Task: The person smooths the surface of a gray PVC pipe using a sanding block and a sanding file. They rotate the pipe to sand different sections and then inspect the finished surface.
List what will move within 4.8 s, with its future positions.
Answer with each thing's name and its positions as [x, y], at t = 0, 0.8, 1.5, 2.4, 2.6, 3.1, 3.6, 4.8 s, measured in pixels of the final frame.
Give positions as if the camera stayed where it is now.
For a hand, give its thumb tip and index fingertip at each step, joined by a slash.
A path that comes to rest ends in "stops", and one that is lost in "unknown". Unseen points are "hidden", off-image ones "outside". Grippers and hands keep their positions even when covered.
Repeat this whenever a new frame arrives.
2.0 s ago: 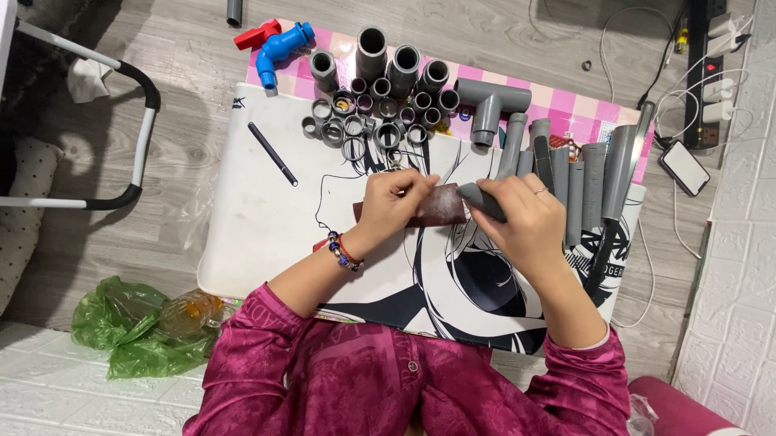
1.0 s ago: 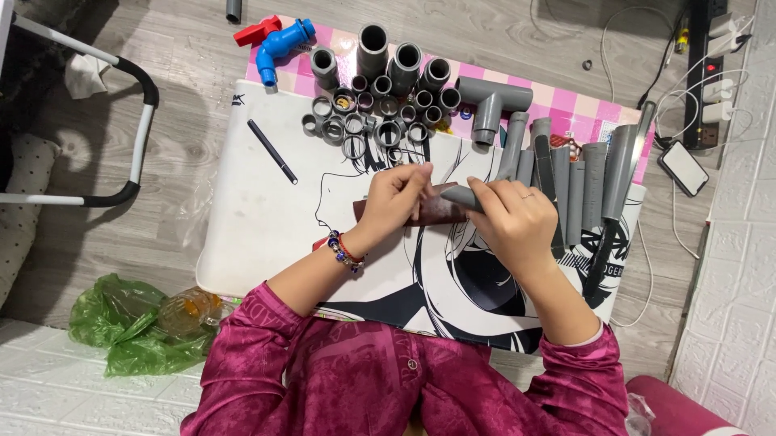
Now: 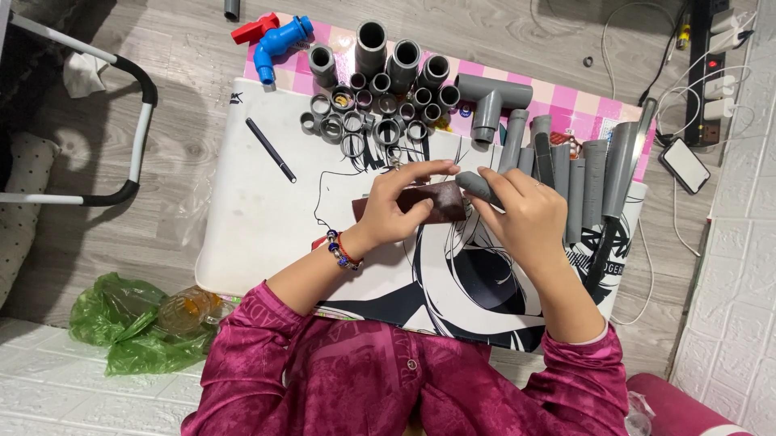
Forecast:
left hand: [431, 201]/[452, 163] [439, 211]/[457, 167] [440, 214]/[459, 166] [444, 214]/[460, 169] [440, 209]/[455, 171] [438, 205]/[453, 163] [434, 197]/[451, 165] [443, 212]/[457, 175]

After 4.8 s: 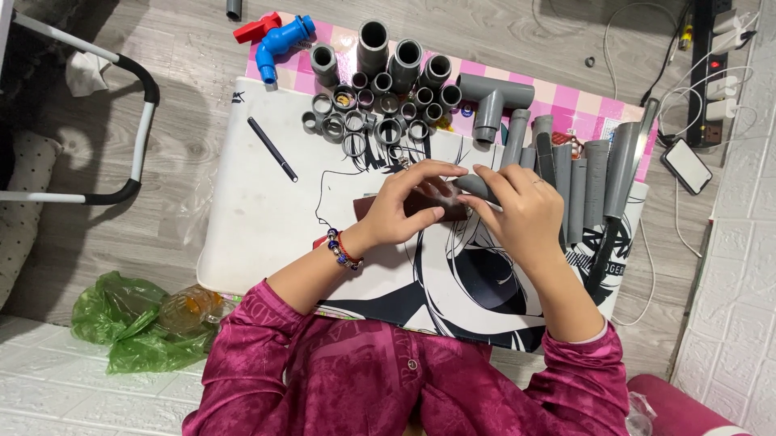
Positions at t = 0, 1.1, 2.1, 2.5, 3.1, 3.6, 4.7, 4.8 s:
gray PVC pipe with tapered tip: [492, 194] [499, 191] [496, 210] [492, 209] [495, 211] [493, 215] [482, 221] [478, 229]
left hand: [445, 212]/[459, 174] [438, 217]/[434, 193] [437, 214]/[428, 192] [437, 215]/[424, 199] [438, 221]/[428, 200] [439, 221]/[440, 182] [428, 213]/[438, 173] [427, 212]/[441, 168]
right hand: [464, 191]/[478, 168] [458, 196]/[458, 178] [451, 204]/[452, 182] [446, 195]/[450, 176] [450, 203]/[453, 182] [446, 199]/[451, 180] [447, 196]/[437, 186] [446, 198]/[435, 187]

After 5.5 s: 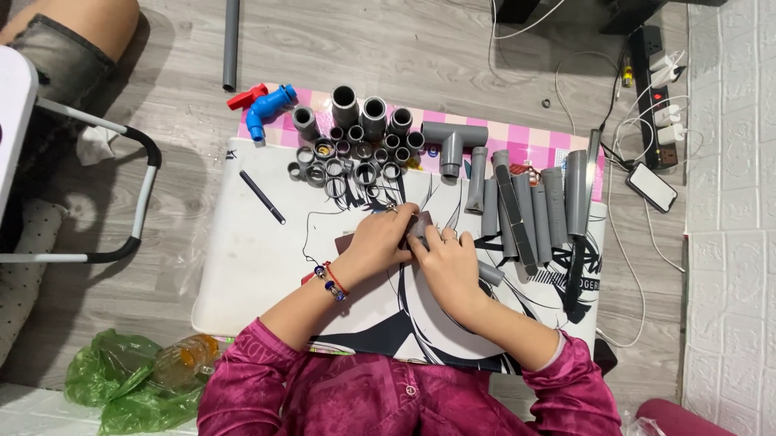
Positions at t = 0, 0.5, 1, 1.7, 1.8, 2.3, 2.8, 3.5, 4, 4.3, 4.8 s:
gray PVC pipe with tapered tip: [460, 258] [456, 250] [456, 262] [448, 253] [448, 260] [448, 251] [456, 258] [458, 263] [459, 248] [463, 246] [463, 238]
right hand: [422, 240]/[411, 236] [420, 234]/[408, 228] [422, 247]/[409, 243] [418, 235]/[404, 224] [417, 240]/[404, 229] [417, 235]/[403, 224] [422, 245]/[409, 236] [420, 250]/[408, 244] [427, 234]/[423, 225] [427, 235]/[424, 232] [425, 234]/[421, 224]

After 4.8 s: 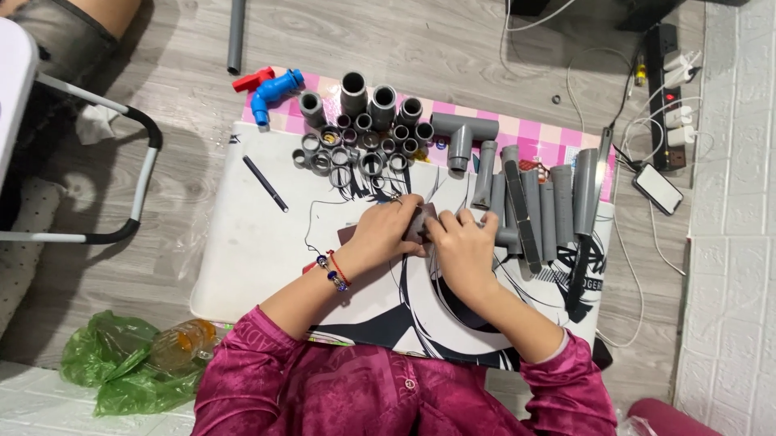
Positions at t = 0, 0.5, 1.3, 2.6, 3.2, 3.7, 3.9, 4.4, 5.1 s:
gray PVC pipe with tapered tip: [472, 235] [465, 222] [460, 240] [461, 246] [461, 245] [461, 247] [456, 247] stops
left hand: [421, 256]/[420, 203] [414, 252]/[419, 205] [412, 242]/[418, 202] [425, 251]/[438, 194] [422, 240]/[424, 202] [430, 243]/[435, 213] [429, 228]/[429, 200] [428, 217]/[412, 229] [417, 203]/[407, 222]
right hand: [433, 229]/[430, 219] [425, 228]/[418, 221] [417, 240]/[407, 234] [449, 217]/[454, 209] [449, 215]/[453, 208] [443, 219]/[445, 210] [438, 223]/[440, 213] [430, 228]/[431, 219] [433, 230]/[429, 219]

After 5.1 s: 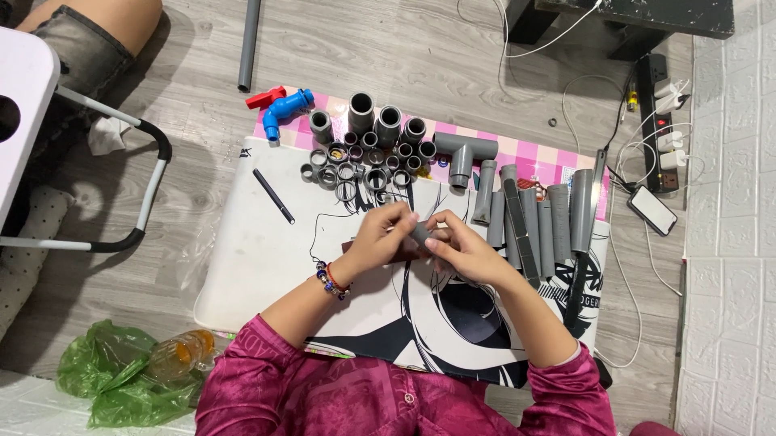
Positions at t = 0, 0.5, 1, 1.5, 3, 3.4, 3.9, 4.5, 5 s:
gray PVC pipe with tapered tip: [451, 257] [448, 205] [446, 201] [547, 204] [478, 266] [442, 276] [441, 281] [481, 260] [461, 279]
left hand: [417, 214]/[407, 233] [387, 184]/[387, 191] [399, 196]/[385, 172] [392, 194]/[379, 158] [414, 272]/[404, 249] [413, 272]/[403, 250] [415, 273]/[403, 250] [433, 273]/[431, 229] [426, 272]/[452, 267]
right hand: [432, 241]/[428, 231] [451, 220]/[454, 201] [454, 219]/[457, 199] [560, 232]/[571, 216] [493, 273]/[494, 269] [448, 295]/[451, 297] [445, 303]/[449, 303] [514, 263]/[511, 262] [496, 278]/[487, 273]

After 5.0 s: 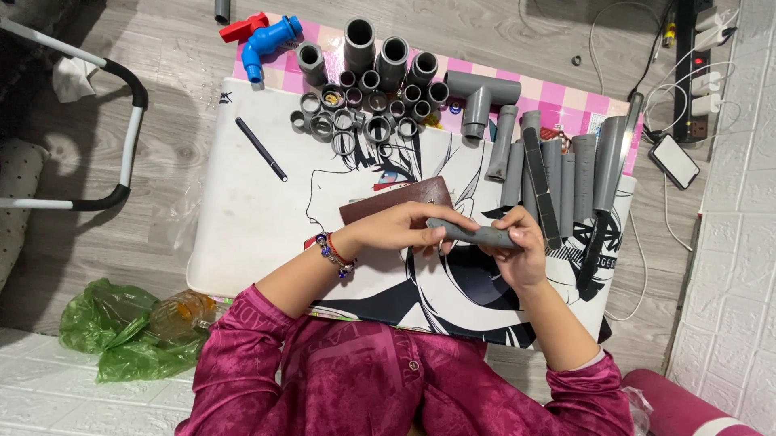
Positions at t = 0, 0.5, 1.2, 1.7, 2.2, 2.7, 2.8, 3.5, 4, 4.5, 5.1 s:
gray PVC pipe with tapered tip: [477, 235] [483, 227] [482, 210] [483, 210] [479, 211] [486, 209] [486, 210] [480, 213] [490, 206] stops
left hand: [441, 230]/[469, 224] [419, 172]/[465, 193] [436, 190]/[440, 179] [426, 184]/[429, 181] [421, 186]/[425, 181] [422, 170]/[427, 175] [427, 179]/[431, 178] [410, 161]/[427, 153] [388, 164]/[428, 144] [397, 180]/[433, 150] [399, 183]/[436, 151]
right hand: [514, 233]/[503, 227] [520, 230]/[510, 222] [519, 222]/[512, 213] [511, 223]/[508, 216] [506, 226]/[505, 221] [514, 220]/[511, 215] [514, 220]/[510, 215] [504, 230]/[503, 224] [517, 222]/[513, 214] stops

